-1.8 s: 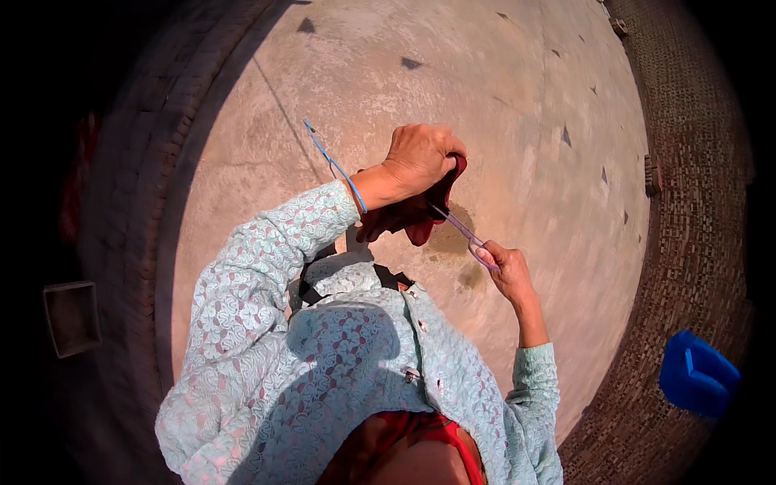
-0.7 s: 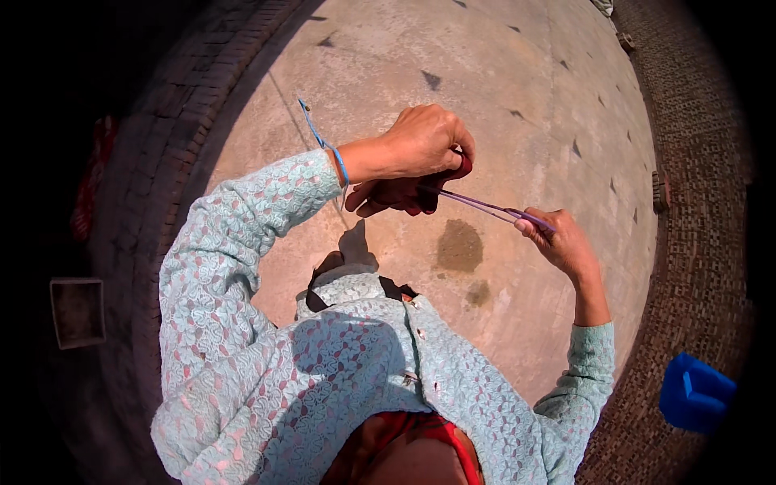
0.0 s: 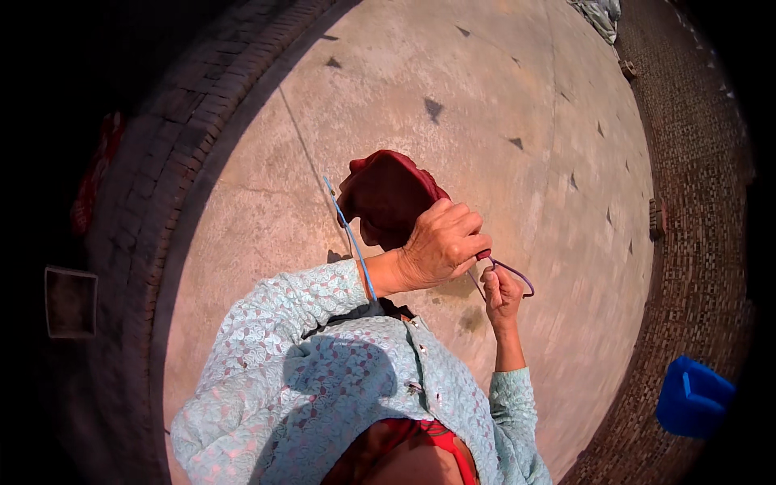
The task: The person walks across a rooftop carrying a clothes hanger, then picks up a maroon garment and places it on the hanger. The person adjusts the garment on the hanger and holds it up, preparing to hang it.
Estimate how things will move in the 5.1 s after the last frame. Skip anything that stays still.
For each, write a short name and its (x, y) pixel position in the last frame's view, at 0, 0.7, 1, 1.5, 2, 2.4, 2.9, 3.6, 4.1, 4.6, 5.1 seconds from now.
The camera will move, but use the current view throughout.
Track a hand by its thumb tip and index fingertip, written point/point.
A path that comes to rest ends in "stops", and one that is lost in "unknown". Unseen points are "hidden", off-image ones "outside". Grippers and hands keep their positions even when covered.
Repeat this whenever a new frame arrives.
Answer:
maroon garment: (388, 196) (400, 183) (406, 172) (440, 204) (415, 202) (450, 224) (461, 231) (443, 235) (459, 240) (417, 227) (420, 226)
purple clothes hanger: (487, 264) (480, 262) (483, 255) (511, 189) (519, 175) (475, 173) (467, 177) (453, 167) (452, 175) (465, 217) (464, 213)
light blue clothes hanger: (352, 240) (341, 229) (342, 206) (334, 156) (337, 163) (319, 200) (331, 200) (337, 204) (332, 188) (340, 173) (337, 243)
left hand: (472, 252)/(482, 244) (467, 248)/(478, 237) (474, 231)/(484, 218) (475, 168)/(475, 157) (484, 160)/(481, 149) (444, 170)/(449, 164) (443, 178)/(440, 173) (443, 151)/(445, 153) (441, 157)/(455, 159) (461, 187)/(471, 187) (426, 189)/(409, 165)
right hand: (486, 273)/(484, 281) (486, 276)/(480, 284) (489, 272)/(482, 281) (508, 252)/(521, 254) (464, 208)/(461, 203) (537, 234)/(543, 231) (548, 251)/(582, 235) (524, 253)/(556, 246) (574, 259)/(563, 236) (470, 267)/(478, 257) (471, 261)/(470, 275)

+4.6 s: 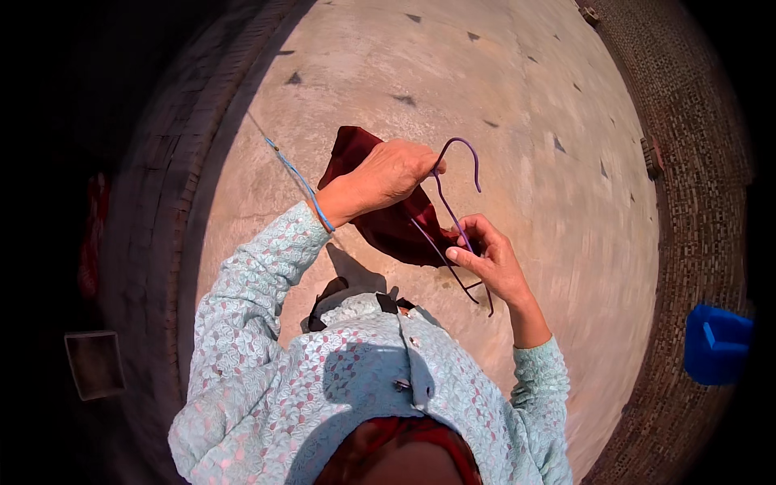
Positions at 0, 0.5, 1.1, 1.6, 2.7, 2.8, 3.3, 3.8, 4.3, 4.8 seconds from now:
maroon garment: (390, 221) (394, 219) (396, 207) (324, 184) (339, 198) (337, 194) (327, 189) (350, 192) (334, 184) (332, 172)
purple clothes hanger: (436, 200) (435, 196) (445, 196) (453, 218) (455, 228) (461, 224) (440, 227) (430, 233) (421, 215) (439, 214)
light blue clothes hanger: (303, 187) (318, 254) (309, 235) (315, 224) (297, 222) (291, 218) (278, 208) (287, 215) (296, 218) (323, 225)
left hand: (427, 171)/(437, 168) (393, 181)/(369, 161) (369, 165)/(367, 149) (390, 154)/(397, 138) (347, 138)/(351, 136) (346, 139)/(346, 139) (338, 134)/(337, 138) (351, 141)/(355, 139) (377, 163)/(379, 150) (413, 170)/(414, 154)
right hand: (452, 249)/(459, 238) (453, 243)/(456, 257) (468, 241)/(471, 256) (473, 252)/(480, 263) (490, 261)/(493, 270) (496, 259)/(499, 267) (480, 262)/(479, 271) (466, 270)/(470, 274) (441, 253)/(439, 260) (447, 248)/(442, 251)

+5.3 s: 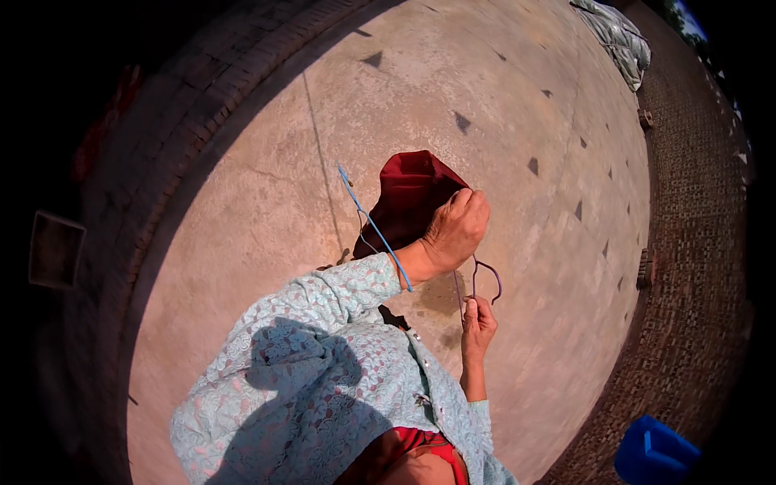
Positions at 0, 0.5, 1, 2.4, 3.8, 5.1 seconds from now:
maroon garment: (409, 196) (409, 208) (414, 215) (417, 255) (423, 246) (448, 273)
purple clothes hanger: (470, 267) (480, 301) (485, 291) (490, 263) (480, 237) (465, 232)
light blue clothes hanger: (373, 227) (374, 232) (378, 235) (354, 182) (358, 232) (353, 221)
left hand: (477, 217)/(481, 211) (477, 223)/(479, 215) (481, 243)/(482, 236) (481, 244)/(480, 240) (466, 229)/(472, 225) (454, 228)/(435, 220)
right hand: (470, 301)/(465, 299) (482, 334)/(477, 335) (490, 322)/(483, 323) (493, 298)/(488, 295) (469, 260)/(465, 257) (524, 293)/(526, 288)

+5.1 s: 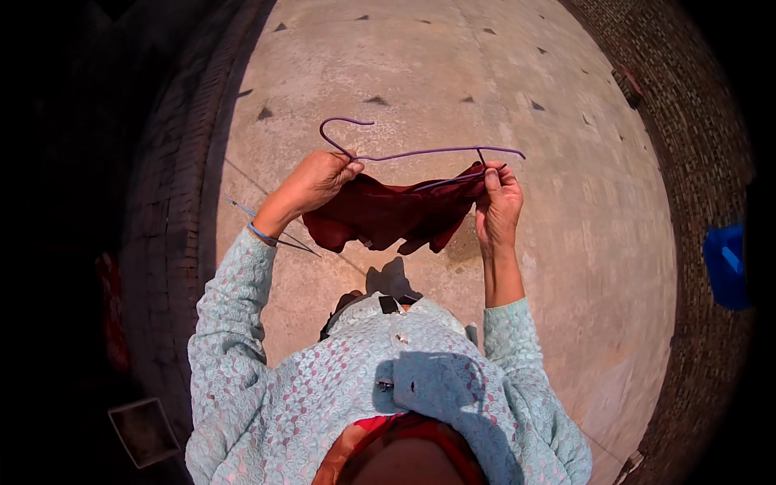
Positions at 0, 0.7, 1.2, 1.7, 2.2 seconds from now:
maroon garment: (394, 212) (414, 211) (429, 202) (421, 214) (419, 213)
purple clothes hanger: (376, 161) (376, 176) (392, 170) (389, 178) (393, 181)
light blue clothes hanger: (267, 234) (293, 255) (319, 257) (322, 261) (327, 276)
left hand: (362, 167)/(343, 175) (368, 180)/(368, 200) (377, 175)/(380, 168) (368, 183)/(371, 171) (366, 196)/(372, 182)
right hand: (491, 171)/(491, 164) (505, 137)/(505, 126) (529, 143)/(528, 130) (515, 161)/(500, 159) (520, 151)/(513, 158)

